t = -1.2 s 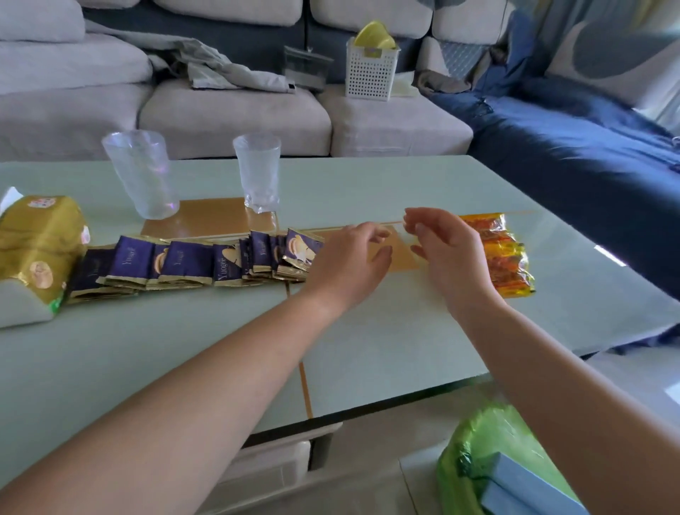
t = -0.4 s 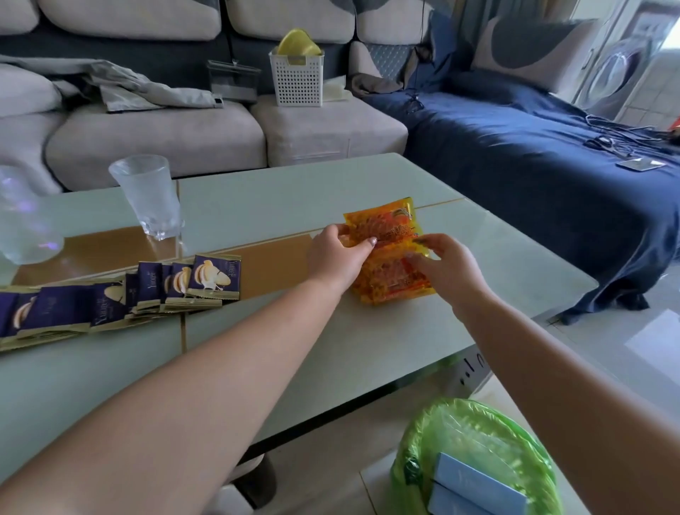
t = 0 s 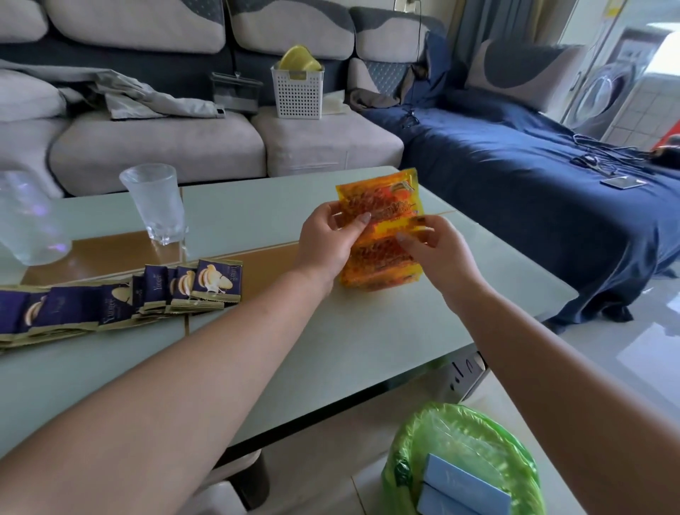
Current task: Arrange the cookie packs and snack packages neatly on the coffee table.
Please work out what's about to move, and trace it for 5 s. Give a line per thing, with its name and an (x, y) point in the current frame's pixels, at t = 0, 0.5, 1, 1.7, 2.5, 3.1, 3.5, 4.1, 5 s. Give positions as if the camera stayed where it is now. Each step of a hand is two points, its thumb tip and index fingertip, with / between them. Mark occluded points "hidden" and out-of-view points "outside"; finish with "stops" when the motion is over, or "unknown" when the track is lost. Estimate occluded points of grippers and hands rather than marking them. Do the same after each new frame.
orange snack packet strip: (380, 231) (362, 201) (219, 310) (31, 436) (28, 398) (35, 404) stops
orange snack packet strip: hidden (351, 269) (351, 269) (351, 269) (351, 269) (351, 269) (351, 269) (356, 295) (89, 324)
left hand: (371, 209)/(356, 207) (312, 159)/(309, 158) (106, 297)/(120, 282) outside outside (211, 326)/(225, 306) (336, 274)/(324, 256) (331, 265)/(336, 263) outside
right hand: (396, 232)/(406, 221) (395, 208)/(399, 204) (262, 276)/(264, 272) (80, 395)/(91, 355) (139, 403)/(118, 377) (289, 313)/(293, 276) (374, 268)/(394, 255) (360, 287)/(354, 264) (155, 314)/(189, 329)

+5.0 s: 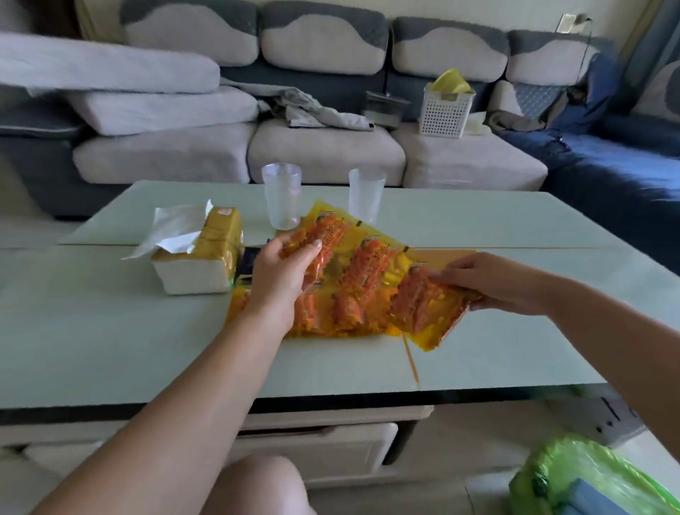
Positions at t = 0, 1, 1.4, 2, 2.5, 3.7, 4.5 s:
orange snack packet strip: (367, 274) (329, 300) (330, 305) (341, 312) (344, 311) (360, 320) (360, 320)
row of purple cookie packs: (251, 261) (251, 261) (251, 261) (251, 261) (251, 261) (350, 260) (348, 259)
left hand: (317, 239)/(308, 228) (261, 290)/(260, 275) (246, 289)/(243, 285) (254, 301)/(253, 278) (302, 313)/(308, 288) (353, 291)/(357, 238) (357, 286)/(354, 239)
right hand: (423, 276)/(442, 293) (383, 253)/(384, 278) (399, 286)/(395, 289) (406, 302)/(419, 276) (391, 307)/(386, 283) (391, 278)/(383, 260) (385, 275)/(378, 260)

